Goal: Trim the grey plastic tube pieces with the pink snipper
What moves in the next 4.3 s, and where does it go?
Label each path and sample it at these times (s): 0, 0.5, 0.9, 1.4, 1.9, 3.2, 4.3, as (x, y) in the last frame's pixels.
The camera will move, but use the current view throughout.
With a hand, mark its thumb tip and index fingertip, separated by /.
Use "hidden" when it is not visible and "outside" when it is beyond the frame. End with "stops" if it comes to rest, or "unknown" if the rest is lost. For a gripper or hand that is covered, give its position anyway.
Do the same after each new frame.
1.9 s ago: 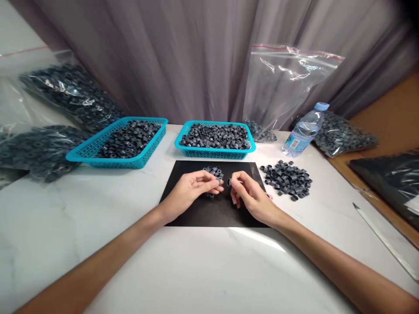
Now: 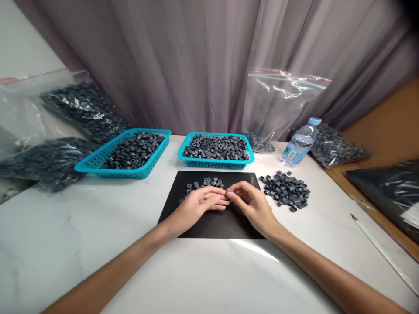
grey plastic tube piece: (227, 194) (280, 93) hidden hidden hidden hidden hidden
left hand: (223, 195)/(227, 193) (215, 210)/(214, 207) (214, 210)/(213, 209) (215, 205)/(217, 204) (212, 200)/(217, 189) (220, 199)/(223, 194) (222, 193)/(226, 192)
right hand: (229, 193)/(229, 194) (280, 95)/(279, 100) (279, 62)/(287, 76) (279, 62)/(288, 80) (221, 204)/(218, 198) (227, 197)/(228, 199) (230, 201)/(227, 195)

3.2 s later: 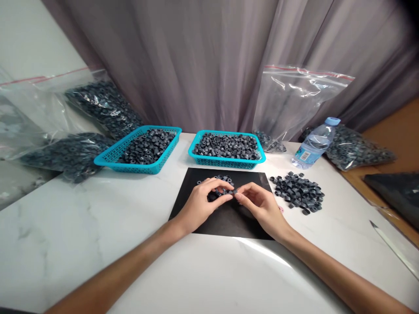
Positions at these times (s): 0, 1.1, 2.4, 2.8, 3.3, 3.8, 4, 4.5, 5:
left hand: (231, 196)/(233, 191) (233, 190)/(237, 189) (234, 188)/(236, 198) (233, 188)/(237, 197) (235, 191)/(237, 197) (235, 194)/(235, 197) stops
right hand: (238, 195)/(238, 197) (241, 198)/(238, 192) (244, 199)/(241, 191) (243, 197)/(240, 189) (244, 198)/(238, 186) (241, 198)/(237, 191) stops

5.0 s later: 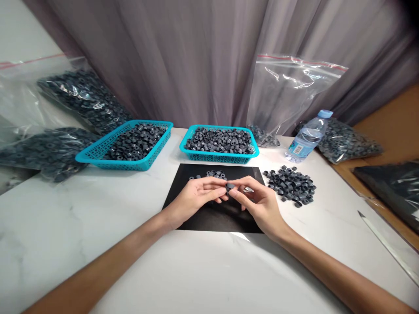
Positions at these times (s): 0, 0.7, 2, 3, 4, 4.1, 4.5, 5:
grey plastic tube piece: (230, 188) (229, 189) hidden (232, 188) (237, 167) (247, 144) hidden hidden
left hand: (228, 192)/(231, 187) (221, 185)/(226, 187) (221, 195)/(221, 190) (224, 186)/(229, 191) (219, 183)/(221, 183) (214, 178)/(215, 180) (196, 168)/(200, 172) (190, 175)/(197, 172)
right hand: (232, 193)/(228, 186) (235, 193)/(229, 189) (225, 209)/(218, 209) (237, 185)/(237, 183) (240, 169)/(236, 167) (252, 143)/(247, 141) (314, 34)/(318, 67) (276, 73)/(296, 77)

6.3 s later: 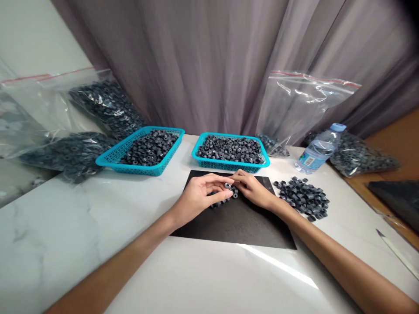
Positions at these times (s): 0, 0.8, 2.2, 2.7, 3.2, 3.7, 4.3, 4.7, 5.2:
left hand: (233, 193)/(234, 183) (216, 175)/(220, 173) (219, 182)/(230, 181) (218, 180)/(222, 188) (211, 169)/(212, 181) (227, 182)/(225, 195) (225, 185)/(233, 200) (226, 189)/(237, 198) (235, 186)/(238, 203)
right hand: (233, 182)/(224, 184) (231, 180)/(230, 182) (223, 185)/(220, 189) (232, 201)/(237, 192) (241, 196)/(243, 194) (240, 192)/(244, 193) (238, 190)/(237, 183) (240, 189)/(241, 191) (236, 197)/(236, 198)

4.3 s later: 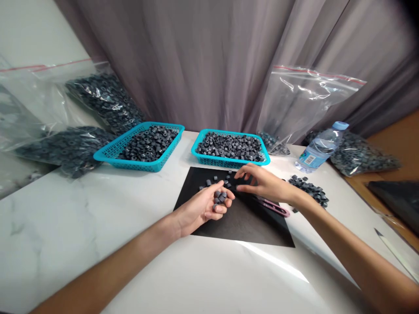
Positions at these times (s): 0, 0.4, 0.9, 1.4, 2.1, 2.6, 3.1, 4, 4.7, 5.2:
grey plastic tube piece: hidden hidden hidden hidden hidden hidden (227, 188) (230, 184) (234, 186) (236, 184)
left hand: (224, 182)/(232, 197) (225, 187)/(236, 196) (234, 183)/(236, 201) (233, 183)/(234, 203) (234, 179)/(233, 202) (233, 180)/(235, 202) (227, 181)/(222, 200) (228, 187)/(228, 195) (236, 183)/(229, 195) (234, 183)/(231, 189)
right hand: (237, 187)/(236, 180) (238, 187)/(240, 188) (234, 194)/(235, 196) (228, 183)/(228, 187) (226, 192)/(226, 195) (229, 179)/(229, 184) (232, 184)/(230, 186) (236, 187)/(231, 184) (236, 187)/(234, 185) (243, 190)/(239, 183)

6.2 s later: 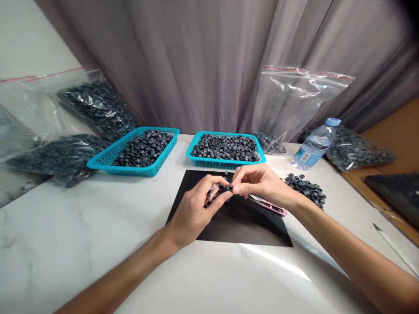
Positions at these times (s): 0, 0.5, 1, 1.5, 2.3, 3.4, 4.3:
grey plastic tube piece: (230, 187) hidden hidden hidden (209, 190) hidden hidden
grey plastic tube piece: hidden hidden hidden hidden hidden (226, 190) (236, 195)
left hand: (228, 193)/(225, 188) (231, 198)/(228, 202) (220, 181)/(219, 191) (212, 179)/(217, 182) (212, 180)/(216, 185) (228, 192)/(228, 191) (239, 199)/(240, 192)
right hand: (235, 193)/(235, 191) (228, 189)/(238, 191) (211, 203)/(214, 195) (210, 206)/(203, 193) (214, 202)/(208, 202) (308, 48)/(305, 73) (255, 208)/(254, 190)

